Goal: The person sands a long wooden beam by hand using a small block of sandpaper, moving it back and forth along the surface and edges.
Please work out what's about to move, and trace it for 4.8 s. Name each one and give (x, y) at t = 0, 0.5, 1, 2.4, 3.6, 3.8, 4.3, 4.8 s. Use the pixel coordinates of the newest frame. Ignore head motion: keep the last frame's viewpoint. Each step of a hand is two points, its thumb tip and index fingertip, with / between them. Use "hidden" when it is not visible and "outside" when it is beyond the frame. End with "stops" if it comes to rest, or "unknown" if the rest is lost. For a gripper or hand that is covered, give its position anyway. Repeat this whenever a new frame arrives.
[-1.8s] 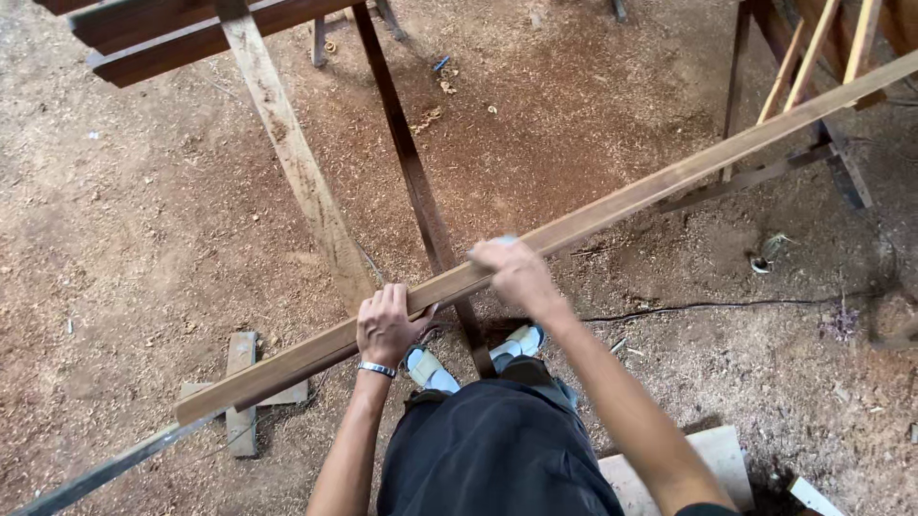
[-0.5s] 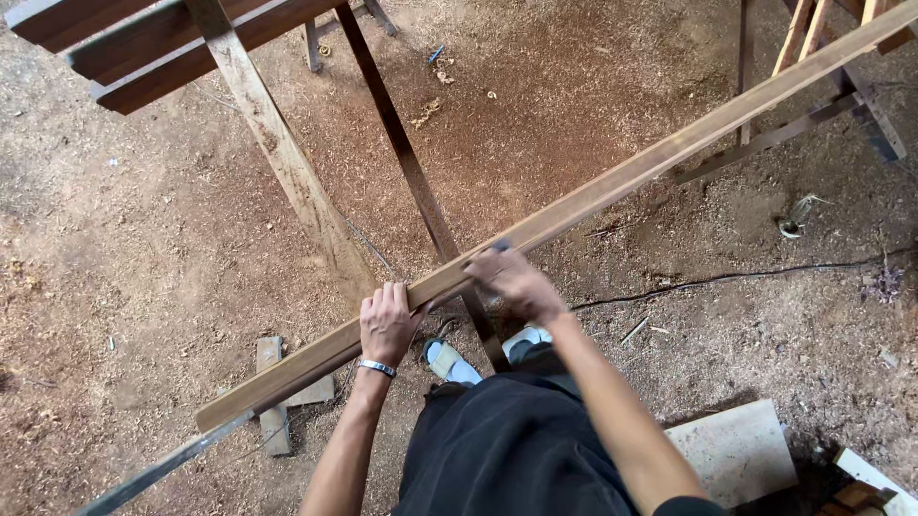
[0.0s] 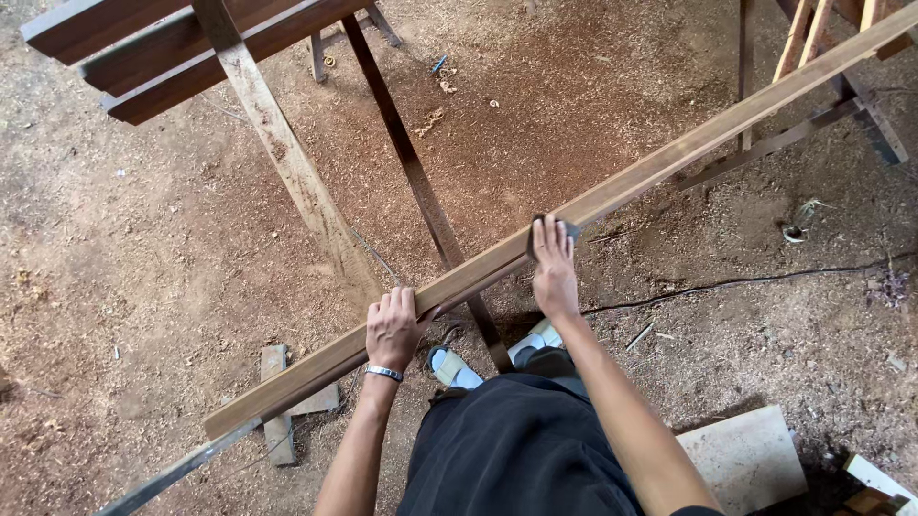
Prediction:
dark sandpaper block: (551, 235) (556, 216) (525, 248) (607, 171) (572, 186) (588, 181) (630, 168) (554, 213)
left hand: (438, 309)/(406, 295) (441, 304)/(409, 292) (443, 265)/(437, 294) (413, 251)/(411, 277) (411, 259)/(410, 281) (411, 258)/(411, 282) (414, 258)/(414, 284) (420, 259)/(415, 279)
right hand: (552, 258)/(544, 217) (561, 239)/(546, 202) (522, 302)/(515, 241) (605, 186)/(583, 162) (565, 211)/(549, 188) (566, 216)/(560, 183) (626, 197)/(600, 166) (558, 228)/(534, 216)

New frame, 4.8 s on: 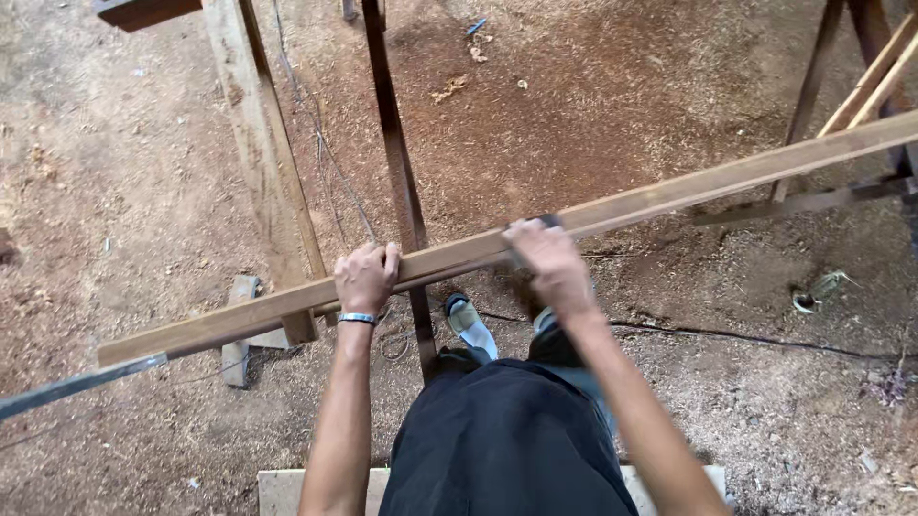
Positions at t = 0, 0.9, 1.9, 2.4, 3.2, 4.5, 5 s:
dark sandpaper block: (535, 232) (623, 195) (631, 187) (524, 235) (684, 184) (712, 181) (619, 200)
left hand: (390, 244)/(384, 262) (495, 260)/(483, 221) (482, 258)/(475, 222) (479, 256)/(468, 222) (471, 254)/(463, 223) (477, 267)/(462, 233) (478, 268)/(462, 242)
right hand: (535, 249)/(513, 230) (612, 205)/(591, 187) (627, 199)/(608, 184) (532, 248)/(503, 234) (664, 202)/(647, 176) (714, 207)/(682, 181) (628, 212)/(597, 201)

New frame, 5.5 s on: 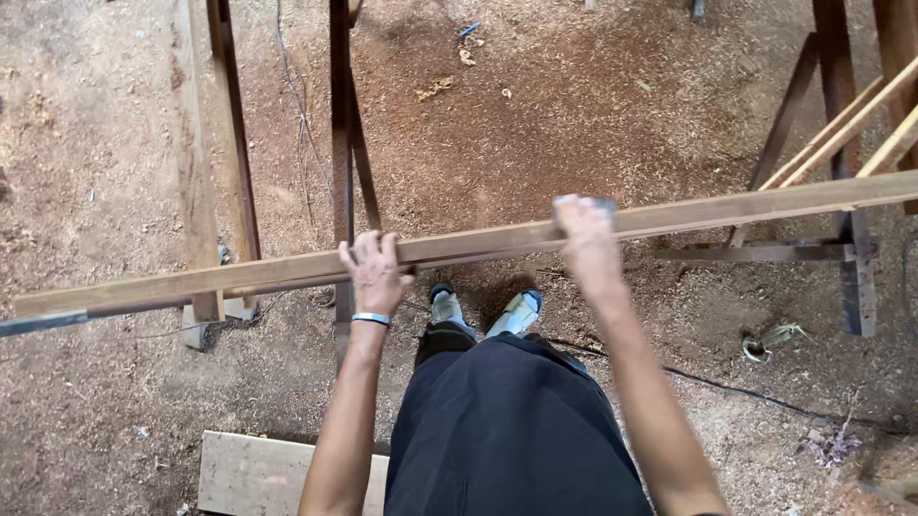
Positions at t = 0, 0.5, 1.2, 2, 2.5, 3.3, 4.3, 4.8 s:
dark sandpaper block: (588, 212) (591, 222) (620, 236) (477, 233) (502, 216) (384, 264) (555, 240) (472, 234)
left hand: (411, 276)/(393, 235) (429, 269)/(417, 224) (425, 260)/(420, 224) (427, 262)/(420, 225) (381, 272)/(355, 234) (371, 281)/(355, 246) (379, 286)/(363, 258) (429, 263)/(415, 226)
right hand: (578, 230)/(561, 212) (583, 242)/(566, 206) (601, 251)/(604, 212) (492, 262)/(462, 225) (498, 239)/(474, 207) (400, 296)/(378, 279) (559, 265)/(539, 245) (483, 242)/(472, 233)

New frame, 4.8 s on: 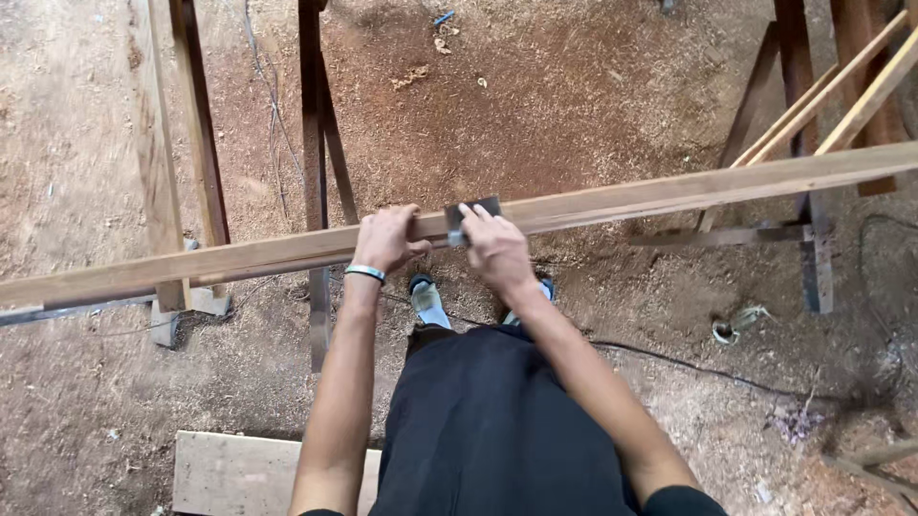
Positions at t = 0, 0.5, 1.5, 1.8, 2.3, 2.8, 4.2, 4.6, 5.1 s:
dark sandpaper block: (473, 218) (558, 189) (509, 207) (573, 193) (697, 194) (577, 205) (683, 198) (738, 193) (772, 191)
left hand: (428, 249)/(414, 213) (420, 245)/(404, 215) (423, 243)/(407, 219) (427, 244)/(412, 220) (440, 248)/(435, 219) (451, 253)/(441, 223) (454, 254)/(439, 224) (453, 257)/(439, 226) (436, 246)/(425, 223)
right hand: (484, 225)/(473, 217) (551, 196)/(531, 184) (498, 235)/(485, 208) (562, 212)/(547, 187) (686, 223)/(669, 192) (592, 218)/(567, 210) (682, 221)/(665, 208) (728, 211)/(712, 192) (756, 216)/(744, 181)

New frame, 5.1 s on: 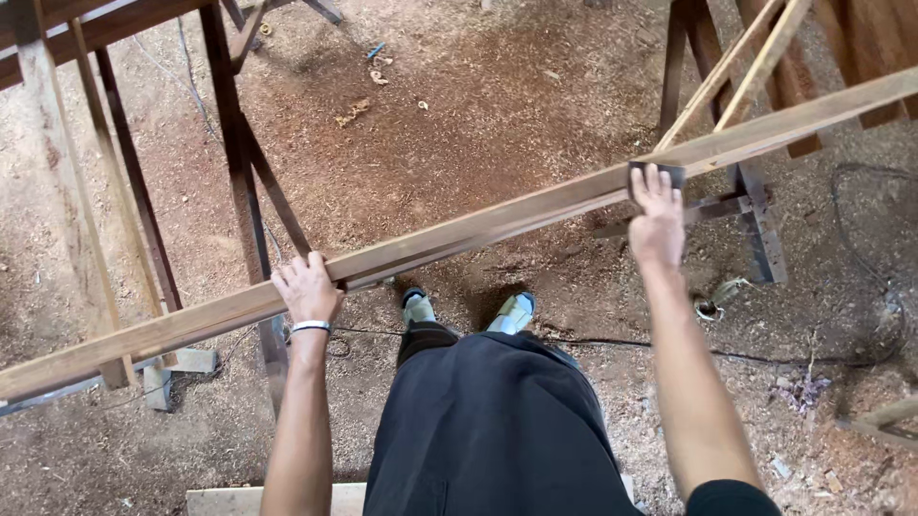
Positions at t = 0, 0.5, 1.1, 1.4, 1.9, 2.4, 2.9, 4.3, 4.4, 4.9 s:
dark sandpaper block: (656, 179) (457, 218) (355, 262) (508, 235) (432, 242) (467, 221) (394, 249) (480, 231) (492, 231) (501, 227)
left hand: (337, 285)/(318, 265) (320, 287)/(301, 258) (335, 291)/(312, 266) (334, 294)/(312, 269) (335, 293)/(313, 265) (337, 291)/(314, 265) (340, 290)/(318, 267) (350, 294)/(327, 272) (349, 294)/(327, 268) (355, 291)/(330, 268)
right hand: (645, 208)/(626, 173) (468, 238)/(440, 222) (384, 277)/(347, 258) (504, 261)/(489, 219) (444, 272)/(412, 245) (460, 258)/(443, 231) (410, 284)/(374, 259) (478, 264)/(461, 234) (473, 267)/(456, 230) (493, 253)/(473, 233)

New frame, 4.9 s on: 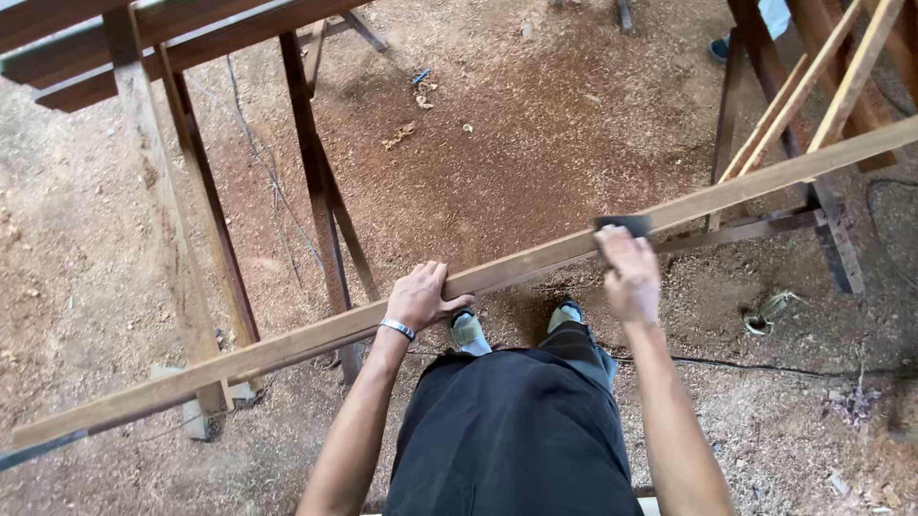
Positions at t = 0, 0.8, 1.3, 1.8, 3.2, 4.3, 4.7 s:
dark sandpaper block: (621, 231) (624, 227) (624, 208) (612, 210) (583, 199) (783, 155) (676, 205)
left hand: (471, 300)/(440, 279) (502, 267)/(486, 243) (524, 266)/(498, 244) (528, 267)/(501, 246) (519, 261)/(489, 247) (494, 222)/(481, 260) (513, 225)/(500, 256)
right hand: (611, 257)/(593, 238) (624, 251)/(604, 235) (639, 225)/(614, 212) (614, 223)/(595, 216) (589, 232)/(566, 203) (766, 175)/(744, 167) (683, 230)/(666, 213)

